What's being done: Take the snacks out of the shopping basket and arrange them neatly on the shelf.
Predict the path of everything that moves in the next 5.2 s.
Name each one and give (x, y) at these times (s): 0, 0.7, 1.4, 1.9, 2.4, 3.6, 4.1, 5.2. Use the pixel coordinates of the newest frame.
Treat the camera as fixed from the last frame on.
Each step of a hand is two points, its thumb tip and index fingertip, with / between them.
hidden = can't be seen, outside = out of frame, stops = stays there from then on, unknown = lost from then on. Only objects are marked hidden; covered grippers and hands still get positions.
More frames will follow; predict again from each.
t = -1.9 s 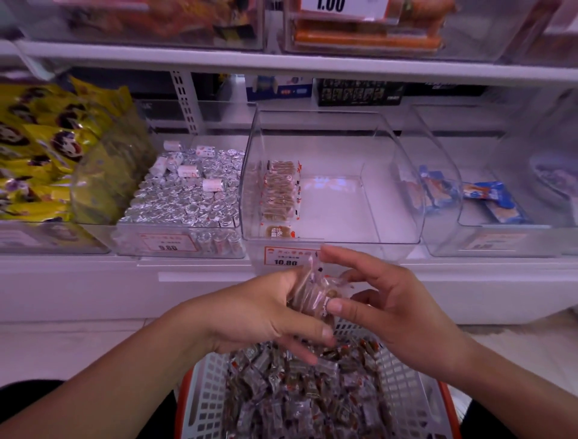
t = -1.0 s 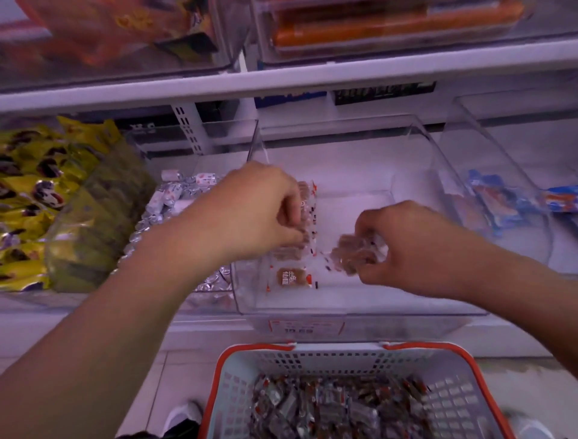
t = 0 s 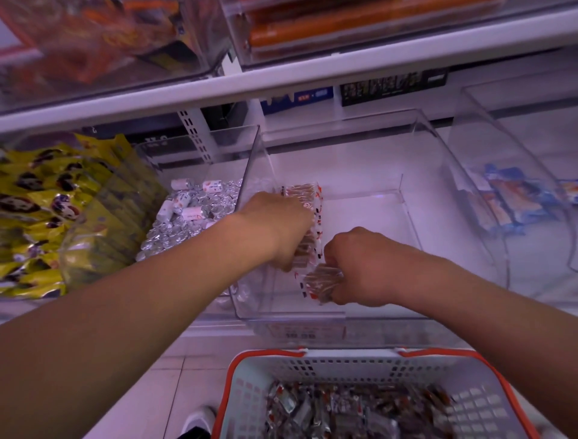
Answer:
bunch of clear-wrapped brown snacks: (321, 282) (309, 273) (299, 273) (294, 262) stops
left hand: (287, 255)/(285, 237) (302, 293)/(298, 258) (278, 281)/(281, 253) outside outside outside outside outside
right hand: (325, 296)/(333, 269) (304, 290)/(315, 267) (329, 268)/(341, 266) outside outside outside outside outside

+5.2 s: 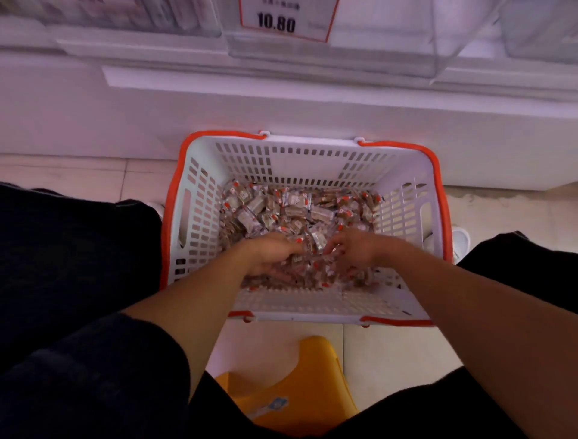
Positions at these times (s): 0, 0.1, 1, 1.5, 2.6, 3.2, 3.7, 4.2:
bunch of clear-wrapped brown snacks: (312, 253) (309, 237) outside (336, 23) outside outside (275, 2) outside
left hand: (305, 251)/(300, 254) (306, 238)/(306, 239) (406, 13)/outside (330, 93)/(341, 12) outside outside outside outside
right hand: (336, 269)/(327, 260) (338, 253)/(328, 242) outside (336, 60)/outside outside outside unknown

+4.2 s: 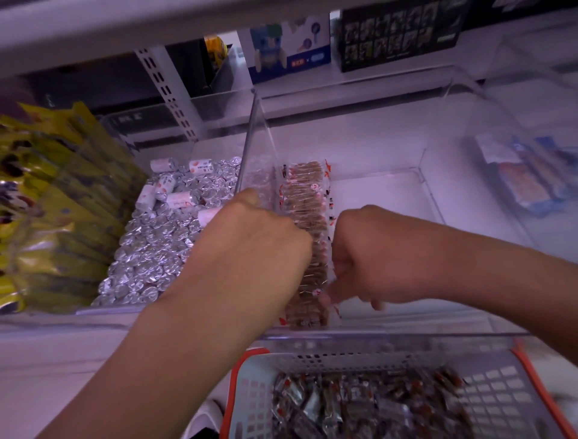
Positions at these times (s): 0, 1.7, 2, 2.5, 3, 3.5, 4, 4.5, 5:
bunch of clear-wrapped brown snacks: hidden hidden hidden outside outside outside (456, 305) (382, 195) (326, 206)
left hand: (288, 263)/(265, 258) outside outside outside outside outside (387, 237)/(439, 247) (371, 176)/(367, 169) (318, 181)/(318, 181)
right hand: (319, 301)/(341, 298) outside outside outside outside outside (558, 307)/(496, 204) (393, 221)/(419, 128) (411, 364)/(408, 341)

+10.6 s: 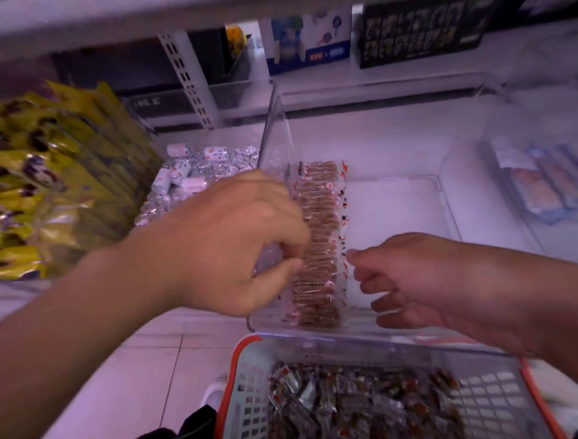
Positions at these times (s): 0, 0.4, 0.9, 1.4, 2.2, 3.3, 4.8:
bunch of clear-wrapped brown snacks: hidden hidden hidden hidden outside outside (442, 438)
left hand: (299, 256)/(281, 259) (305, 253)/(270, 273) (296, 258)/(298, 253) outside/(319, 423) outside (390, 418)/outside outside/(463, 401)
right hand: (333, 254)/(350, 276) (246, 229)/(278, 278) (332, 146)/(313, 192) outside outside/(370, 424) outside outside

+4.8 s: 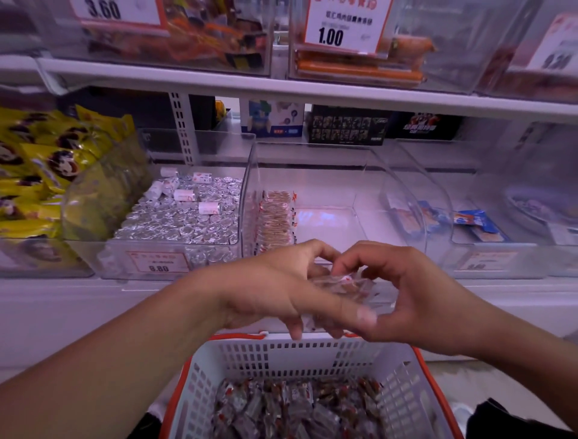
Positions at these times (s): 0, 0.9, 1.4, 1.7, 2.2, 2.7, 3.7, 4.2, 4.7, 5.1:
bunch of clear-wrapped brown snacks: (341, 291) (321, 204) (317, 205) (313, 206) (311, 204) (303, 210) hidden hidden hidden hidden
left hand: (371, 320)/(351, 274) (263, 244)/(249, 265) (265, 245)/(246, 266) (260, 243)/(238, 267) (262, 242)/(243, 263) (285, 261)/(233, 270) outside outside outside outside
right hand: (342, 323)/(336, 286) (320, 215)/(325, 205) (322, 204)/(334, 202) (312, 210)/(332, 205) (302, 209)/(326, 207) (330, 177)/(334, 188) outside outside outside outside

